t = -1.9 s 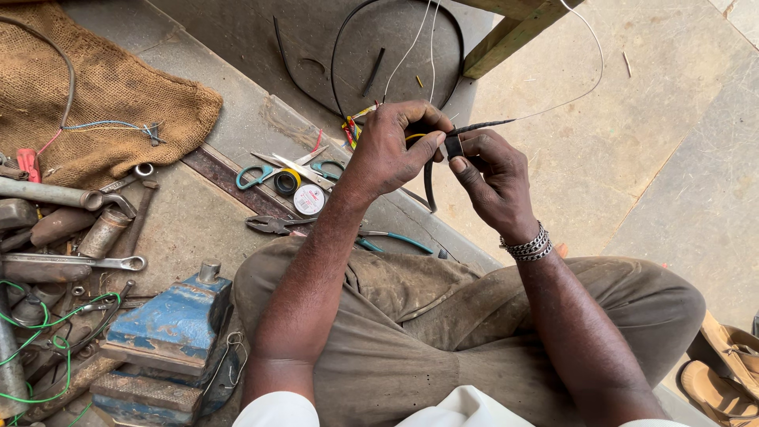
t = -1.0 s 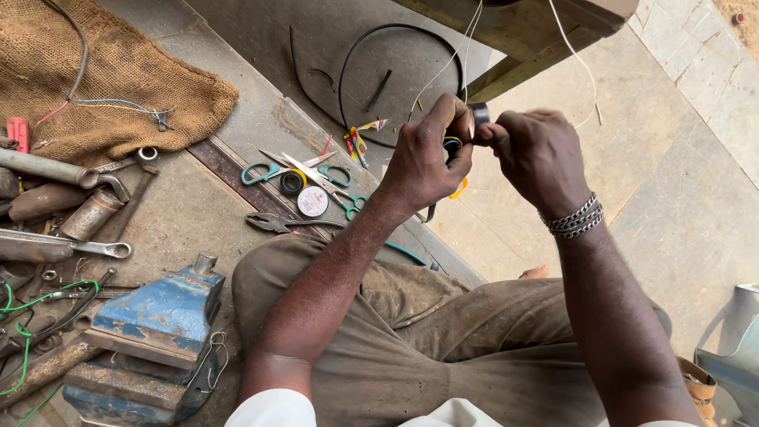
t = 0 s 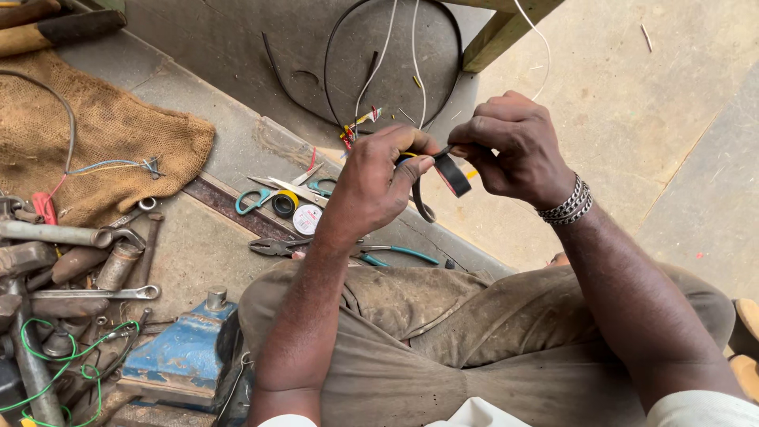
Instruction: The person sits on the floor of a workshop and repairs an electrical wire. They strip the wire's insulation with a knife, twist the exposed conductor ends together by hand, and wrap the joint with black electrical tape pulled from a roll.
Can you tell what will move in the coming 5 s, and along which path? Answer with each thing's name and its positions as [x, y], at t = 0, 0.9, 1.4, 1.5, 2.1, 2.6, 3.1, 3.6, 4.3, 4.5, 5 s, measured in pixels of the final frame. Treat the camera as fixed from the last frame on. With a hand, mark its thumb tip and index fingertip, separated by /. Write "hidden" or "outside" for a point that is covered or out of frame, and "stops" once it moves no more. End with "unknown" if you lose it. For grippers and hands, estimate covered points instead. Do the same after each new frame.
black electrical tape roll: [452, 176] [458, 134] [450, 145] [457, 173] [447, 169] [448, 121] [443, 175] [441, 171] [445, 127] [445, 140] [444, 171]
black cable spliced to white wires: [444, 152] [446, 151] [458, 158] [452, 156] [434, 147] [445, 146] [437, 150] [437, 150] [440, 154] [455, 153] [436, 156]
left hand: [429, 156]/[432, 147] [435, 159]/[429, 155] [452, 166]/[445, 159] [447, 164]/[440, 155] [429, 147]/[430, 146] [434, 162]/[433, 156] [436, 159]/[428, 154] [422, 151]/[426, 150] [448, 169]/[433, 151] [455, 170]/[448, 147] [431, 158]/[432, 153]
right hand: [453, 147]/[462, 142] [436, 156]/[467, 114] [455, 136]/[452, 137] [456, 152]/[450, 143] [435, 166]/[444, 171] [453, 123]/[457, 95] [454, 161]/[436, 141] [439, 170]/[437, 167] [450, 126]/[449, 100] [456, 143]/[441, 137] [436, 179]/[428, 175]

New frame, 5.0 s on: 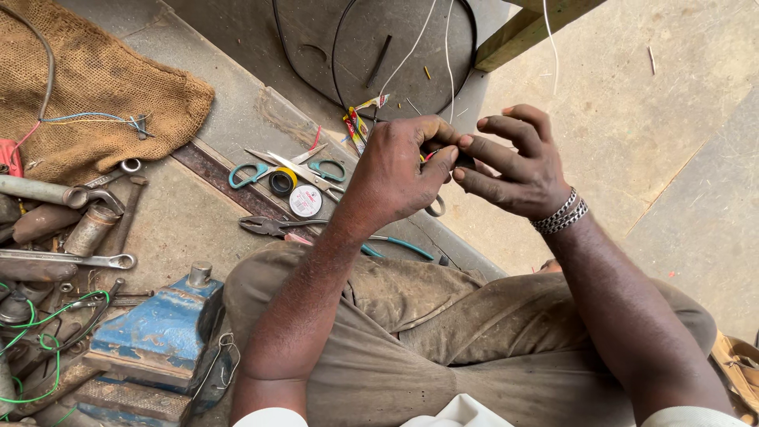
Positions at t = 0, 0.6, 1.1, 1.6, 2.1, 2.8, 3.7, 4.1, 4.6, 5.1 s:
black electrical tape roll: [464, 164] [471, 120] [517, 196] [572, 177] [505, 157] [516, 209] [522, 161] [523, 215] [589, 186] [536, 171]
black cable spliced to white wires: [458, 147] [469, 148] [514, 173] [527, 171] [534, 190] [510, 173] [560, 199] [527, 186] [537, 180] [566, 205]
left hand: [452, 149]/[453, 143] [469, 162]/[454, 153] [498, 174]/[497, 163] [522, 181]/[513, 176] [527, 194]/[540, 183] [505, 183]/[499, 175] [552, 205]/[556, 184] [519, 196]/[520, 183] [524, 194]/[524, 183] [545, 217]/[562, 193]
right hand: [451, 172]/[449, 165] [475, 125]/[477, 92] [547, 197]/[538, 175] [539, 200]/[609, 159] [524, 160]/[510, 143] [503, 195]/[518, 202] [546, 168]/[525, 142] [524, 186]/[536, 170] [549, 210]/[633, 171] [552, 179]/[542, 142]

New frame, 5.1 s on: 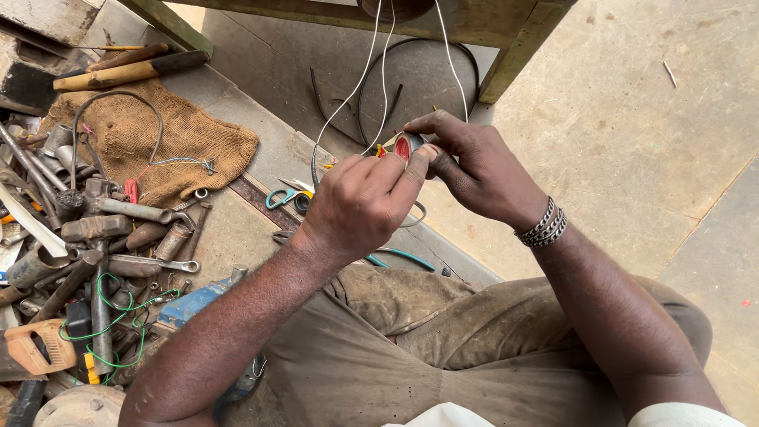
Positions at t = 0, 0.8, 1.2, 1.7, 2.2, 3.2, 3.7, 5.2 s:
black electrical tape roll: [409, 148] [433, 148] [429, 126] [435, 177] [439, 180] [419, 165] [454, 105] [437, 136]
black cable spliced to white wires: [421, 168] [403, 147] [420, 159] [429, 147] [421, 150] [413, 135] [424, 138] [435, 146]
left hand: [407, 180]/[413, 158] [393, 158]/[391, 151] [415, 175]/[408, 174] [407, 160]/[409, 155] [408, 153]/[414, 147] [404, 139]/[405, 139] [416, 144]/[410, 144] [422, 151]/[424, 140]
right hand: [421, 153]/[411, 126] [420, 186]/[459, 131] [438, 127]/[439, 100] [439, 154]/[447, 148] [422, 181]/[425, 159] [431, 202]/[427, 166] [445, 135]/[467, 77] [456, 99]/[460, 75]

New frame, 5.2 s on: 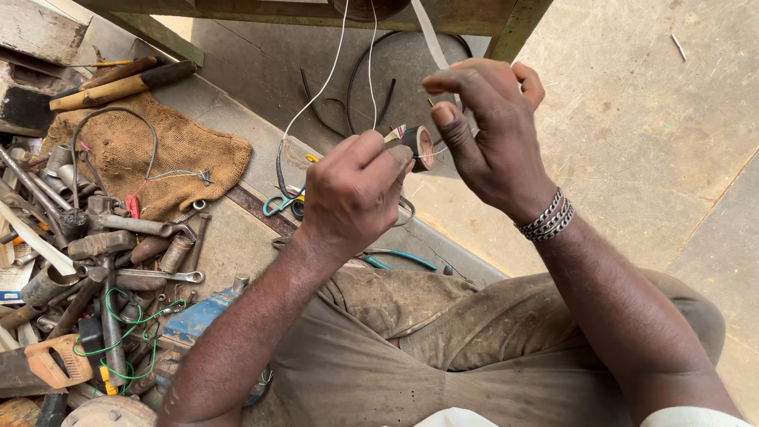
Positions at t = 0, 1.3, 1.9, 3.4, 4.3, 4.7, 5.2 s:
black electrical tape roll: [416, 148] [472, 179] [553, 269] hidden [485, 145] stops
black cable spliced to white wires: [415, 159] [457, 166] [430, 157] [424, 143] [446, 137] [437, 133] [456, 143]
left hand: [402, 165]/[403, 154] [449, 170]/[447, 162] [421, 141]/[422, 143] [417, 140]/[428, 157] [444, 140]/[443, 146] [429, 133]/[431, 139] [450, 142]/[448, 150]
right hand: [431, 111]/[437, 82] [466, 207]/[455, 178] [546, 323]/[504, 282] [439, 155]/[432, 142] [461, 143]/[452, 136] [460, 144]/[443, 126] [488, 118]/[458, 130]

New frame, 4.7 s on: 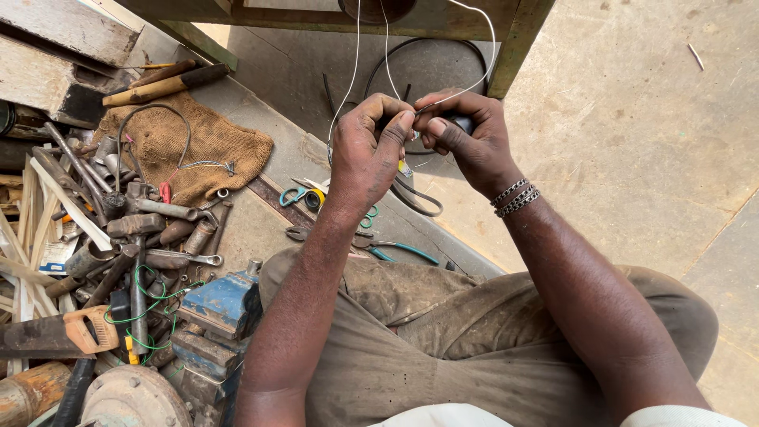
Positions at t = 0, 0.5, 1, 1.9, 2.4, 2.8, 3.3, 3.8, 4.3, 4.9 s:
black electrical tape roll: [460, 125] [456, 123] [458, 122] [462, 121] [497, 96] [430, 128] [405, 123] [401, 127] [406, 114] [403, 113]
black cable spliced to white wires: [416, 114] [434, 124] [432, 133] [418, 121] [428, 111] [399, 94] [391, 86] [388, 84] [381, 84] [406, 104]
left hand: [409, 113]/[412, 120] [428, 123]/[428, 132] [420, 130]/[424, 143] [420, 125]/[411, 128] [404, 141]/[398, 122] [398, 125]/[395, 116] [384, 118]/[383, 104] [384, 121]/[379, 113] [359, 108]/[361, 95] [365, 112]/[368, 105]
right hand: [434, 123]/[423, 109] [460, 99]/[437, 113] [452, 103]/[435, 124] [430, 115]/[425, 118] [468, 81]/[463, 89] [428, 144]/[431, 109] [402, 145]/[408, 102] [389, 155]/[393, 115] [408, 129]/[403, 93] [395, 132]/[403, 96]

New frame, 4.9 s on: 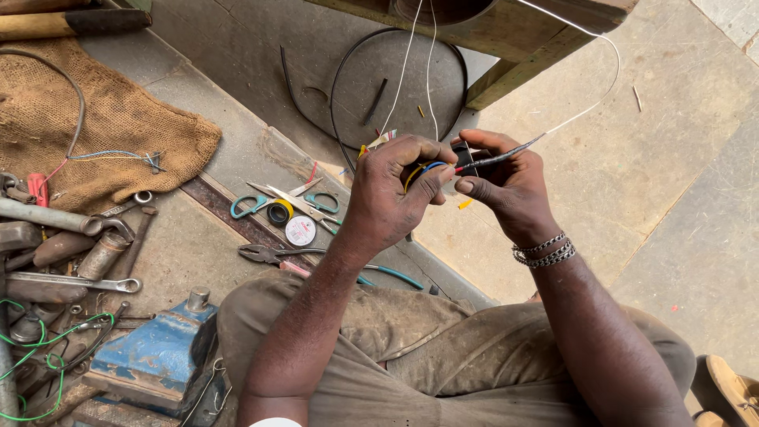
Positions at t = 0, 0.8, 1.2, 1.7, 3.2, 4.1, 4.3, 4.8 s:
black electrical tape roll: [467, 161] [468, 172] [468, 178] [474, 174] [478, 170] [466, 159] [456, 158] [468, 151]
black cable spliced to white wires: [490, 160] [489, 156] [491, 159] [492, 152] [499, 143] [454, 165] [468, 178] [478, 172]
left hand: [452, 169]/[450, 158] [451, 167]/[457, 147] [451, 170]/[461, 151] [460, 175]/[462, 153] [455, 165]/[452, 136] [451, 181]/[441, 172] [461, 193]/[453, 185] [460, 184]/[470, 163]
right hand: [460, 185]/[463, 138] [462, 198]/[466, 142] [464, 202]/[467, 144] [476, 196]/[469, 143] [489, 190]/[474, 145] [458, 181]/[503, 173] [464, 155]/[497, 136] [474, 178]/[483, 173]

